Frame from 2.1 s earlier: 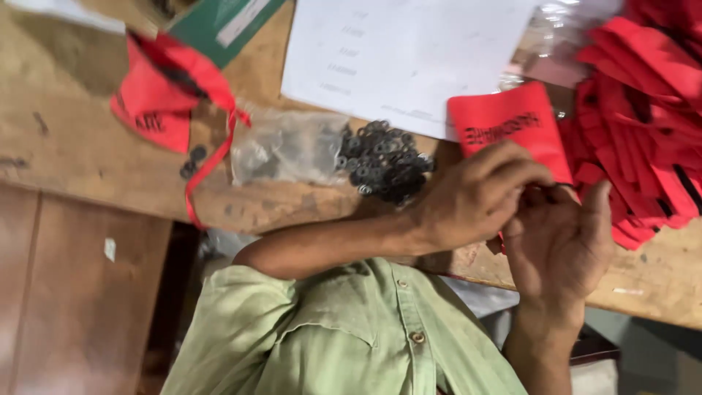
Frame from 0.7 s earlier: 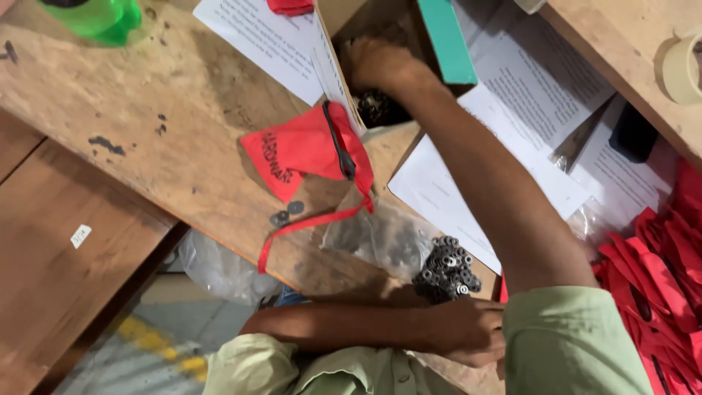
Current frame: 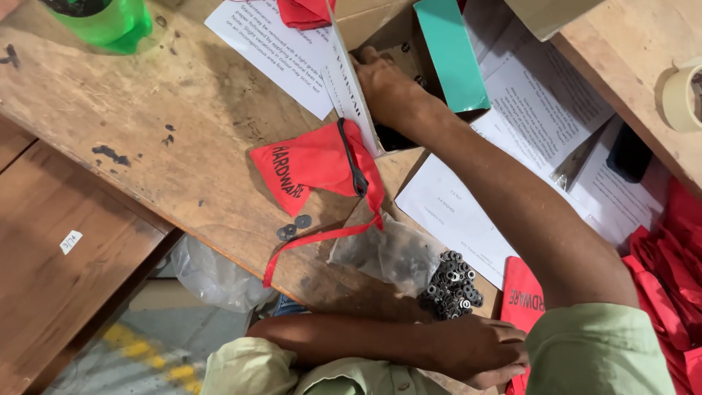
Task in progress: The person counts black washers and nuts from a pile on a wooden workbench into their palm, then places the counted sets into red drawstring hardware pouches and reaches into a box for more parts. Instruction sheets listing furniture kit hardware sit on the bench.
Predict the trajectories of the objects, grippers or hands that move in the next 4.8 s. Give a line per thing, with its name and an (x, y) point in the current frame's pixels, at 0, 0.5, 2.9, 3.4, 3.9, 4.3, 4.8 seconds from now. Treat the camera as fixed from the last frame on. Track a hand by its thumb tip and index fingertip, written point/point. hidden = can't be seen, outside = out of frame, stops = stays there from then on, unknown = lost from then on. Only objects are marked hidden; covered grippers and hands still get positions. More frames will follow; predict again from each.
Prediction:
red hardware pouch: (522, 305) (532, 312) hidden (558, 297) stops
left hand: (515, 377)/(520, 364) (521, 373)/(532, 356) unknown
right hand: (362, 88)/(348, 58) (392, 133)/(338, 93) (442, 115)/(435, 107) (511, 259)/(498, 240) (556, 246)/(549, 229) (572, 245)/(568, 231) (662, 238)/(582, 213)

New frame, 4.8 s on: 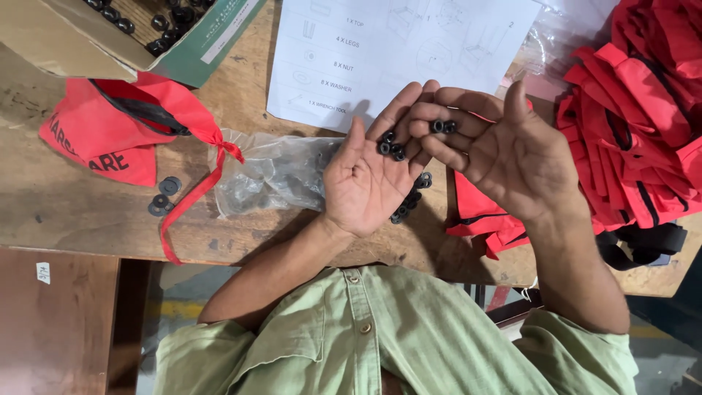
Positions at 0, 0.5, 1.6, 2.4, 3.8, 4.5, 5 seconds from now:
handful of black nuts: (399, 143) (390, 140) (380, 156) (393, 163) (428, 148) (428, 151) (414, 144)
left hand: (356, 115)/(417, 88) (348, 111)/(410, 87) (343, 126)/(400, 109) (358, 130)/(414, 116) (397, 116)/(453, 89) (395, 117)/(453, 96) (380, 115)/(434, 93)
right hand: (520, 83)/(438, 94) (483, 143)/(448, 93) (159, 17)/(143, 8) outside (522, 118)/(485, 115) (462, 133)/(425, 128) (507, 77)/(457, 87)

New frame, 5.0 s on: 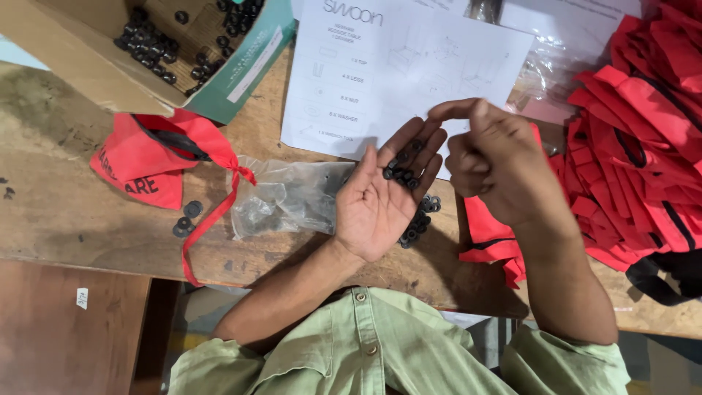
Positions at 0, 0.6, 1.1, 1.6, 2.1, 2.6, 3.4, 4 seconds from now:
handful of black nuts: (403, 168) (383, 194) (389, 176) (394, 173) (393, 170) (387, 166) (392, 167) (389, 174)
left hand: (369, 143)/(420, 121) (355, 174)/(396, 155) (352, 146)/(404, 124) (359, 142)/(415, 125) (353, 142)/(412, 121) (352, 142)/(410, 121) (349, 141)/(407, 116) (346, 145)/(403, 119)
right hand: (479, 105)/(435, 116) (154, 31)/(112, 4) (420, 166)/(396, 141) (415, 174)/(403, 145) (404, 194)/(407, 173) (391, 190)/(391, 166) (390, 199)/(400, 181) (418, 209)/(437, 176)

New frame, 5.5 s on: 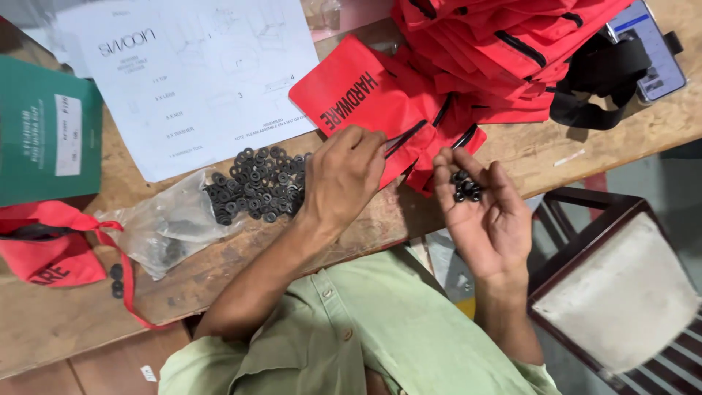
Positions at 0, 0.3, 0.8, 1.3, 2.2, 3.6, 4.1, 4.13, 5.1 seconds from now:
red hardware pouch: (356, 101) (384, 120) (387, 128) (383, 124) (372, 130) (386, 160) (376, 167) (376, 167) (396, 125)
handful of black nuts: (466, 185) (443, 181) (447, 177) (419, 164) hidden hidden hidden hidden hidden
white assembly instruction sheet: (200, 75) (200, 75) (200, 75) (200, 75) (200, 75) (309, 12) (306, 26) stops
small silver wrench: hidden hidden hidden hidden hidden (271, 96) (254, 109) (255, 110) (510, 163)
left hand: (381, 153)/(380, 135) (388, 149)/(389, 138) (378, 128)/(378, 117) (384, 142)/(388, 130) (359, 136)/(360, 124) (406, 214)/(420, 195) (404, 210)/(426, 186) (404, 209)/(427, 186) (433, 162)/(433, 141)
right hand: (499, 164)/(457, 152) (478, 153)/(429, 148) (480, 154)/(433, 146) (449, 140)/(409, 136) (464, 103)/(369, 120) outside (249, 101)/(236, 94) (248, 100)/(238, 95) (527, 166)/(544, 153)

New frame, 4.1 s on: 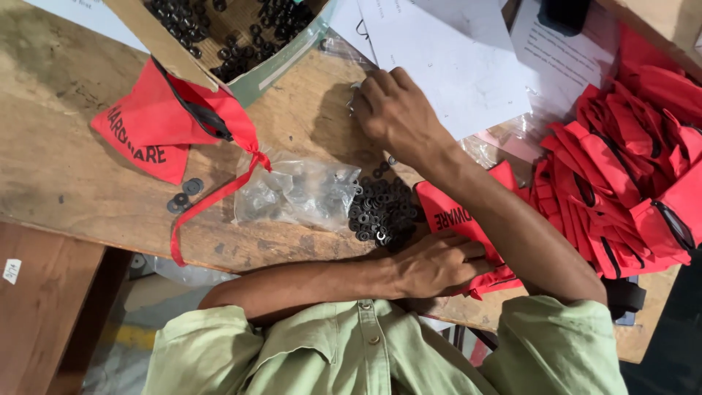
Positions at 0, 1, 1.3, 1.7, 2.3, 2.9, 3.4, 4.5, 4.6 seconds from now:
red hardware pouch: (455, 225) (513, 214) (521, 215) (537, 222) (608, 246) (548, 236) (510, 304) (501, 271) (505, 277)
small silver wrench: (354, 106) (574, 280) (565, 263) (562, 262) hidden hidden hidden hidden hidden
left hand: (470, 280)/(503, 272) (530, 261)/(544, 246) (533, 262)/(550, 245) (555, 260)/(566, 243) (570, 248)/(585, 231) (534, 278)/(540, 251) (509, 308)/(546, 307) (442, 266)/(454, 223) (448, 270)/(456, 228)
right hand: (371, 106)/(364, 97) (612, 307)/(632, 304) (591, 279)/(598, 278) (582, 279)/(592, 283) (591, 282)/(622, 272) (498, 254)/(513, 245) (481, 305)/(511, 283) (552, 272)/(548, 250) (552, 273)/(545, 249)

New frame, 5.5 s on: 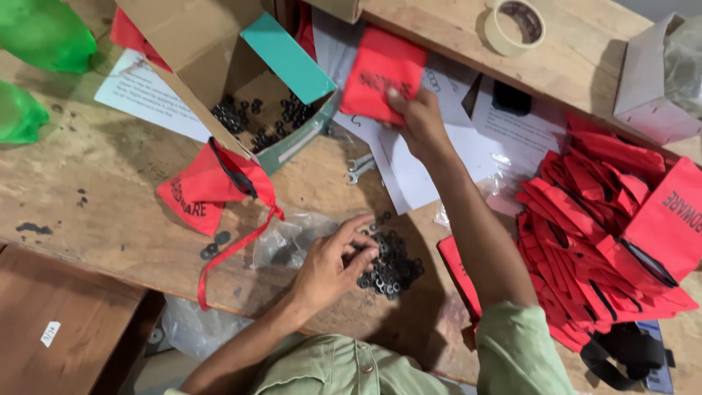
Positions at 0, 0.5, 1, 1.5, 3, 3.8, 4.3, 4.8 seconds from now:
red hardware pouch: (384, 77) (324, 38) (309, 22) (332, 24) hidden hidden hidden hidden
black washer: hidden hidden hidden hidden hidden (421, 254) (411, 276) (406, 274)
left hand: (374, 254)/(372, 217) (373, 270)/(376, 242) (376, 271)/(379, 248) (377, 271)/(380, 255) (394, 310)/(399, 297) (383, 319)/(390, 297) (404, 287)/(408, 273) (397, 280)/(403, 271)
right hand: (391, 92)/(386, 92) (356, 30)/(365, 28) (336, 49)/(337, 42) (365, 87)/(373, 67) (431, 258)/(428, 246) (424, 254)/(424, 247) (425, 278)/(417, 269) (418, 284)/(413, 266)

